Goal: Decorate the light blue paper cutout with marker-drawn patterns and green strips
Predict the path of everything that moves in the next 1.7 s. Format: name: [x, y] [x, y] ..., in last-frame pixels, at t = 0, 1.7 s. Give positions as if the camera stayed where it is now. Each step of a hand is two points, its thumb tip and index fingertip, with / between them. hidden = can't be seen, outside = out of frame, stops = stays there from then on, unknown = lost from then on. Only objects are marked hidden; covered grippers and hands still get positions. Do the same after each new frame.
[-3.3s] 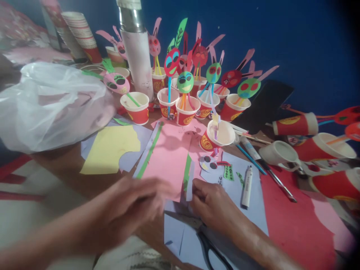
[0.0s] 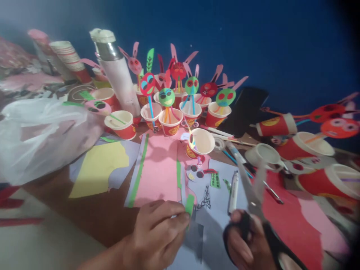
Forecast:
plain green paper strip: [190, 205] [182, 182]
left hand: [180, 220]/[190, 223] [188, 190]/[178, 200]

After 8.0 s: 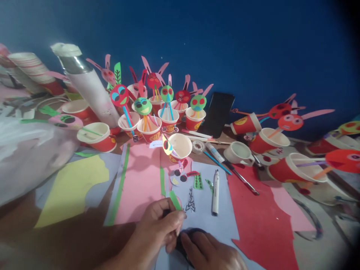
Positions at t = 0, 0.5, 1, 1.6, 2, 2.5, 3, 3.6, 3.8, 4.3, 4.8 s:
plain green paper strip: [175, 201] [172, 202] [179, 204] [195, 216] [194, 218] [200, 211] [203, 197] hidden hidden hidden [208, 198]
white marker pen: [215, 193] [215, 193] [215, 193] [215, 193] [215, 193] [215, 193] [215, 193] [215, 193] [215, 193] [226, 191] [232, 190]
left hand: [186, 213]/[174, 228] [186, 211]/[179, 226] [185, 206]/[191, 215] [196, 216]/[192, 216] [190, 217]/[183, 229] [191, 234]/[187, 251] [173, 196]/[188, 197] [207, 222]/[209, 216] [202, 219]/[208, 215] [196, 227]/[209, 220] [196, 225]/[211, 218]

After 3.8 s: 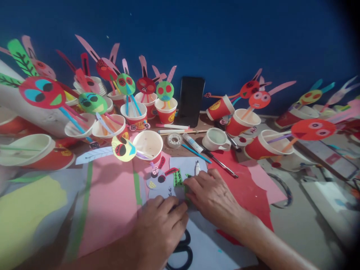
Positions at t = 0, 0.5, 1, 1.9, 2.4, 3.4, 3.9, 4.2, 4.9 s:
plain green paper strip: hidden hidden [189, 195] [189, 197] [192, 210] [189, 221] [188, 226] [187, 222] [181, 210]
white marker pen: [197, 169] [203, 186] [208, 184] [215, 182] stops
left hand: [182, 223]/[189, 215] [178, 232]/[191, 220] [178, 229]/[194, 217] [183, 231]/[194, 218] [172, 199]/[175, 200] [181, 222]/[183, 236] [186, 220]/[185, 228] [185, 221]/[181, 223] [182, 211]/[174, 214]
right hand: [192, 188]/[188, 189] [205, 187]/[203, 189] [209, 187]/[208, 188] [194, 189]/[188, 190] [206, 200]/[202, 204] [190, 215]/[205, 229] [195, 210]/[202, 224] [191, 211]/[200, 225] [207, 183]/[202, 187]

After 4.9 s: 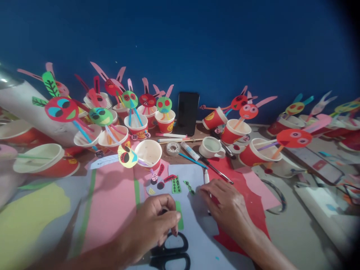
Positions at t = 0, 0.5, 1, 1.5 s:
white marker pen: [207, 182] [207, 182] [207, 182] [208, 190]
right hand: [203, 189]/[199, 193] [194, 194]/[188, 187] [199, 191]/[194, 187] [206, 188]/[212, 186]

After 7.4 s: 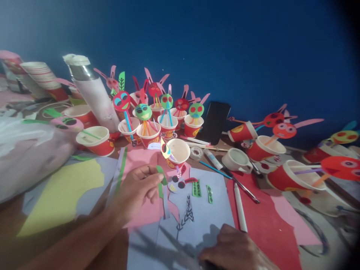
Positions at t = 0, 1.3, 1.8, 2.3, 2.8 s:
black-handled scissors: [198, 262] hidden [199, 247] [203, 250] [203, 250]
plain green paper strip: [162, 176] [171, 189] [190, 223] [201, 225] [210, 218]
left hand: [167, 176]/[160, 181] [173, 188]/[166, 192] [188, 222]/[182, 225] [200, 226]/[193, 227] [197, 227]/[195, 222]

